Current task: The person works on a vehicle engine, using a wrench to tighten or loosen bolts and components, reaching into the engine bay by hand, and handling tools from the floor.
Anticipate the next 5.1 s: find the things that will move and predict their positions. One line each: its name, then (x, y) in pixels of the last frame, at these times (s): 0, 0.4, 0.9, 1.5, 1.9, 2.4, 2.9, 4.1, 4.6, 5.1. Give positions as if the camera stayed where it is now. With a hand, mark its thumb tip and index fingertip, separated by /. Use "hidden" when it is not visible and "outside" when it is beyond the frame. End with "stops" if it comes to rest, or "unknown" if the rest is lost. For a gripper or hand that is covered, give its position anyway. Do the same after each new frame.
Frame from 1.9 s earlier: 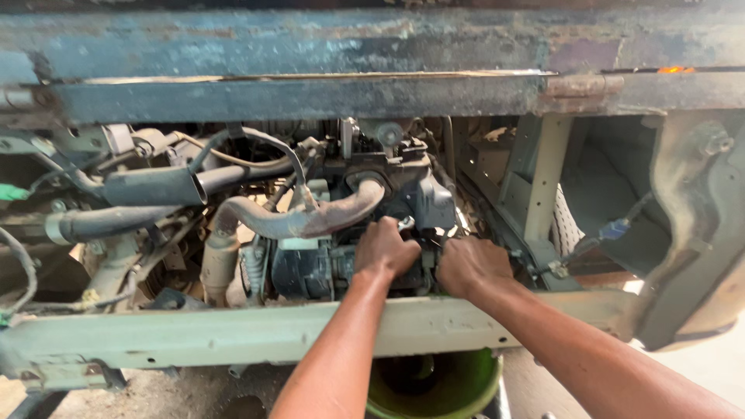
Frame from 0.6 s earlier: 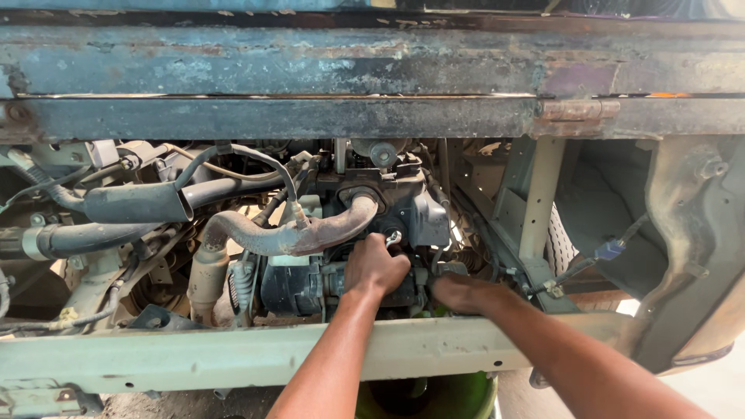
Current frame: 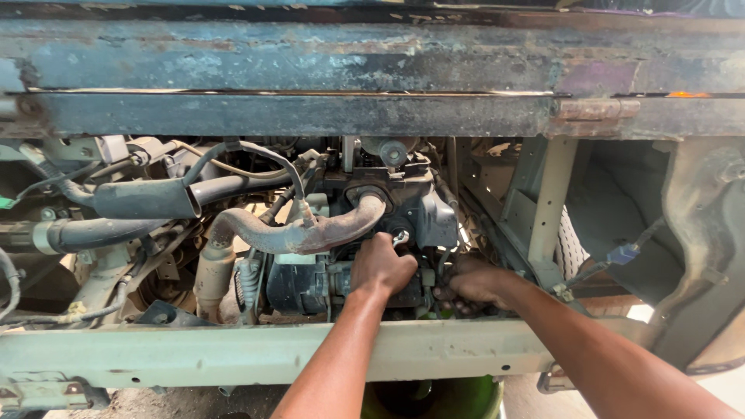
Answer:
metal T-handle socket wrench: (445, 264) (449, 257) (466, 247) (460, 246) (455, 245) (460, 262) (456, 245) (460, 249) hidden hidden
right hand: (433, 292)/(439, 298) (458, 272)/(466, 259) (452, 251)/(455, 249) (431, 297)/(430, 306) (464, 259)/(465, 267) (453, 279)/(457, 270) (461, 270)/(467, 271) (470, 267)/(478, 258) (463, 277)/(469, 271) (446, 276)/(448, 270)

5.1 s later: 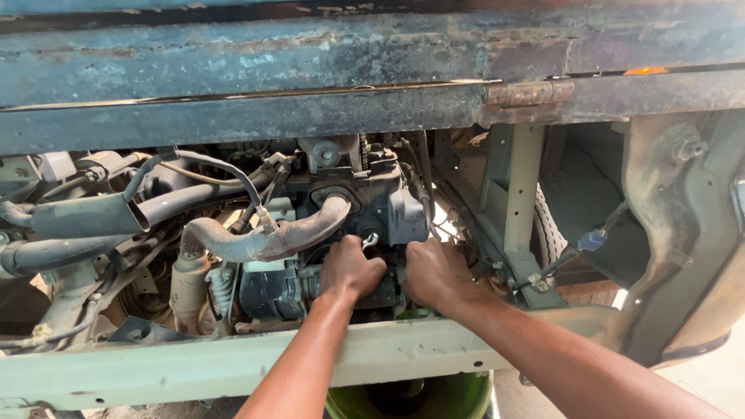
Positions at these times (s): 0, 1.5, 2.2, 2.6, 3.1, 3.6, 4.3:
left hand: (373, 265)/(368, 260) (369, 264)/(366, 258) (373, 266)/(366, 258) (371, 265)/(365, 257) (373, 263)/(366, 255) (376, 262)/(368, 250) (406, 236)/(383, 261)
right hand: (416, 273)/(419, 267) (411, 254)/(427, 263) (418, 249)/(423, 263) (415, 252)/(429, 253) (416, 259)/(434, 254) (421, 244)/(434, 216) (420, 252)/(441, 253)

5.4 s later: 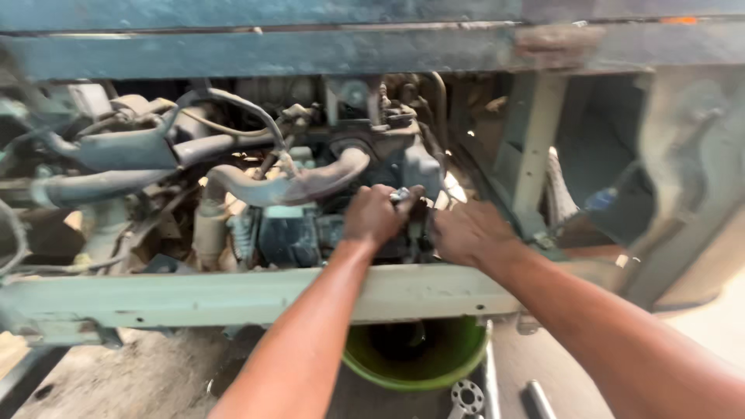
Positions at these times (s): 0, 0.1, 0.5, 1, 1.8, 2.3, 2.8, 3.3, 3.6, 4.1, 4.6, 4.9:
silver combination wrench: (398, 196) (401, 210) stops
metal T-handle socket wrench: hidden hidden hidden hidden (433, 216) (437, 212) (441, 208) (441, 215) (443, 212) (447, 224) (448, 223) (442, 218)
left hand: (423, 191)/(398, 208) (429, 202)/(400, 211) (424, 205)/(397, 225) (422, 207)/(396, 229) (423, 205)/(400, 232) stops
right hand: (442, 250)/(451, 247) (443, 247)/(450, 241) (447, 266)/(454, 273) (454, 265)/(466, 268) (441, 221)/(454, 213) (435, 219)/(451, 216) (424, 216)/(447, 236) (436, 217)/(454, 226) (430, 213)/(448, 240) (451, 271)/(460, 270) (448, 231)/(464, 245) (442, 229)/(456, 242)

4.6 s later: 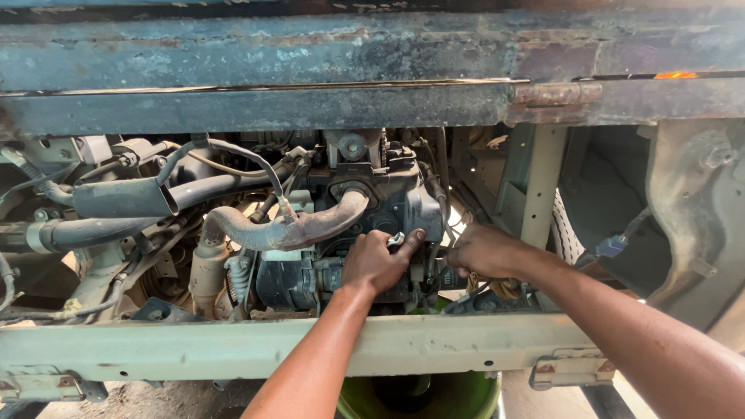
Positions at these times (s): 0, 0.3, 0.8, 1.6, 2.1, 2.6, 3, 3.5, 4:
silver combination wrench: (395, 240) (395, 240) (395, 241) (426, 241) (458, 242) (468, 213) (481, 186) (585, 345) outside
metal T-handle socket wrench: (449, 253) (442, 247) (440, 246) (461, 257) (569, 237) (542, 251) (522, 242) (646, 351) (684, 398)
left hand: (425, 236)/(401, 267) (421, 236)/(401, 265) (421, 237)/(397, 268) (450, 235)/(435, 238) (557, 223)/(512, 243) (559, 185)/(515, 214) (502, 161)/(496, 208) (635, 342)/(617, 351) (648, 383)/(620, 370)
right hand: (449, 261)/(466, 276) (443, 259)/(458, 273) (442, 254)/(458, 269) (467, 261)/(483, 271) (546, 237)/(534, 245) (521, 279)/(520, 261) (529, 244)/(524, 227) (652, 367)/(659, 353) (737, 407)/(709, 405)

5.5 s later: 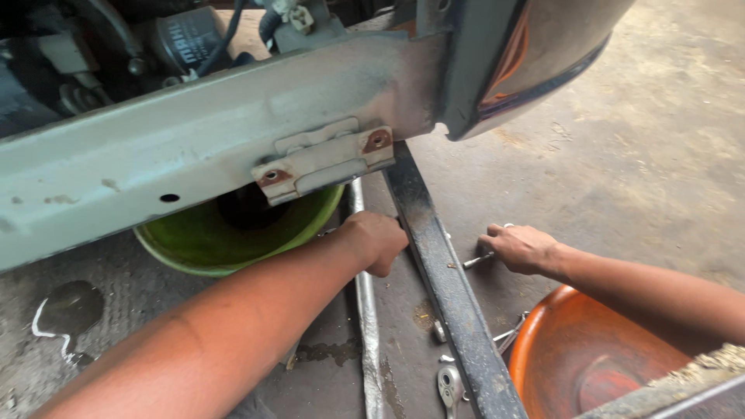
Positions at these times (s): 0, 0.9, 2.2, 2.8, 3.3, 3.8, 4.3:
small socket with extension bar: (478, 260) (520, 232) hidden (110, 41) (73, 28) (94, 45) (102, 48)
left hand: (375, 262)/(381, 254) (372, 260)/(373, 247) outside outside outside outside outside
right hand: (504, 244)/(482, 245) (550, 199)/(537, 205) (213, 35)/(221, 38) (232, 51)/(253, 74) (192, 40)/(231, 83) (202, 41)/(232, 78) (205, 51)/(215, 61)

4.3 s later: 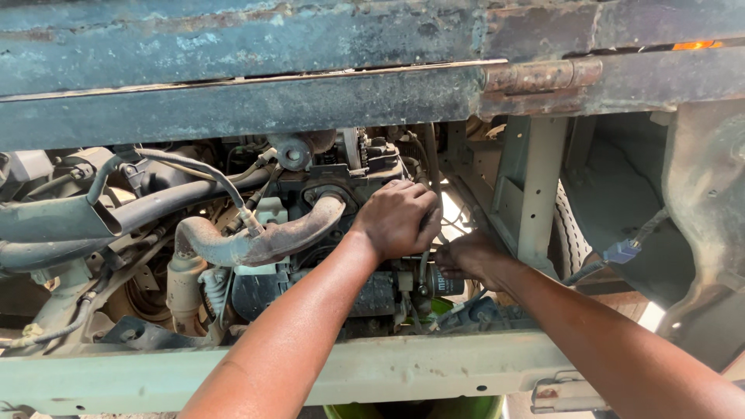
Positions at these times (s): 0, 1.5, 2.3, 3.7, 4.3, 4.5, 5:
small socket with extension bar: (434, 258) (436, 255) (435, 247) (438, 239) (435, 234) (430, 242) (432, 240)
right hand: (438, 253)/(438, 257) (446, 248)/(445, 249) (437, 245)/(438, 240) (435, 241)/(434, 242) (438, 236)/(435, 232) (439, 242)/(433, 239) (437, 237)/(432, 231)

